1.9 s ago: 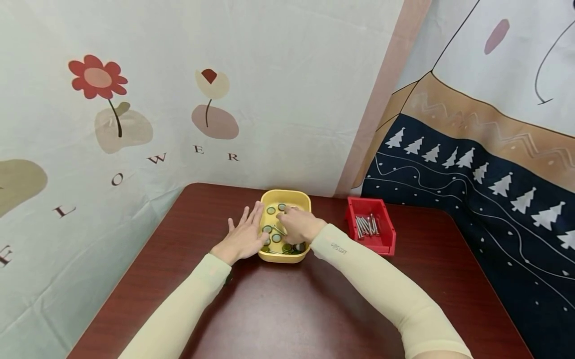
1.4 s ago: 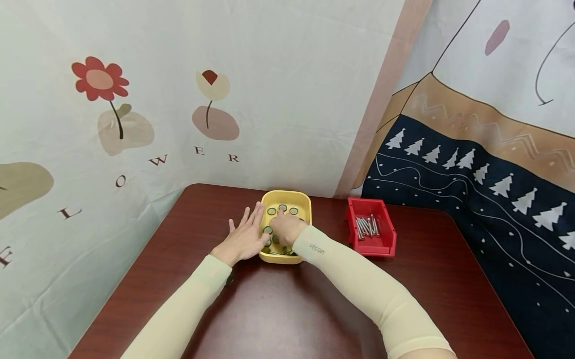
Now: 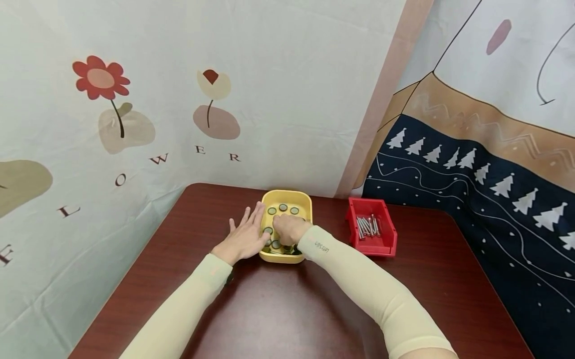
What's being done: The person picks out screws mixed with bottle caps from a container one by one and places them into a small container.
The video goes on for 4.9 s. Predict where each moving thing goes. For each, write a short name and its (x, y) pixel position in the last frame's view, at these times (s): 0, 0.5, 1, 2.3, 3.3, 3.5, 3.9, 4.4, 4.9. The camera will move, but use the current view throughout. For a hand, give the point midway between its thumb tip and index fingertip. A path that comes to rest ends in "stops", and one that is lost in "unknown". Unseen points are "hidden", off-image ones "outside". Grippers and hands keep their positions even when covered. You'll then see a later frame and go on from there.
long silver screw: hidden hidden (285, 213) (324, 215) (365, 228) (366, 229) hidden hidden hidden
right hand: (271, 232) (271, 223) (274, 214) (314, 219) (356, 230) (358, 233) (357, 237) (350, 223) (326, 216)

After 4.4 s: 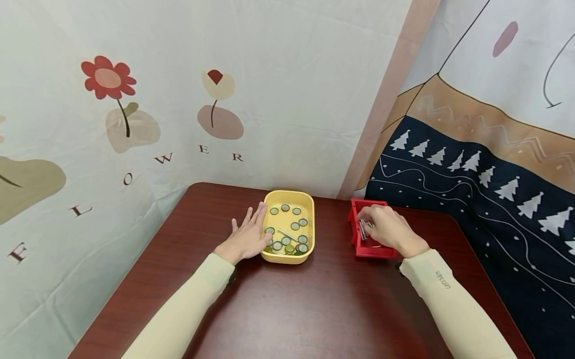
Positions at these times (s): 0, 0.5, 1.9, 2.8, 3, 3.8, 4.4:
long silver screw: (288, 236) (288, 236) (288, 236) hidden hidden hidden (279, 229)
right hand: (352, 224) (329, 216) (278, 227) (276, 238) (276, 239) (273, 235) (270, 232)

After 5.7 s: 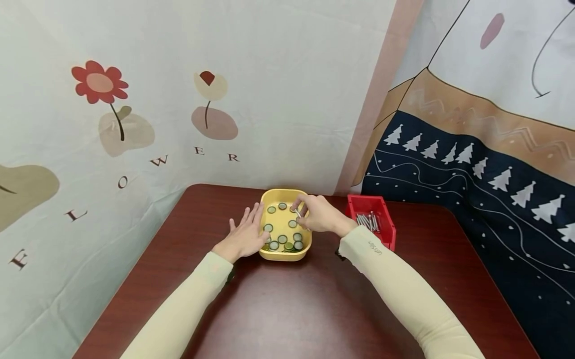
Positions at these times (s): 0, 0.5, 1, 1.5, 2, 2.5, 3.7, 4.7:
long silver screw: (298, 214) (315, 218) (332, 218) (348, 217) (361, 219) (364, 222) hidden (365, 223)
right hand: (287, 217) (302, 217) (317, 215) (335, 215) (350, 217) (354, 223) (355, 234) (361, 224)

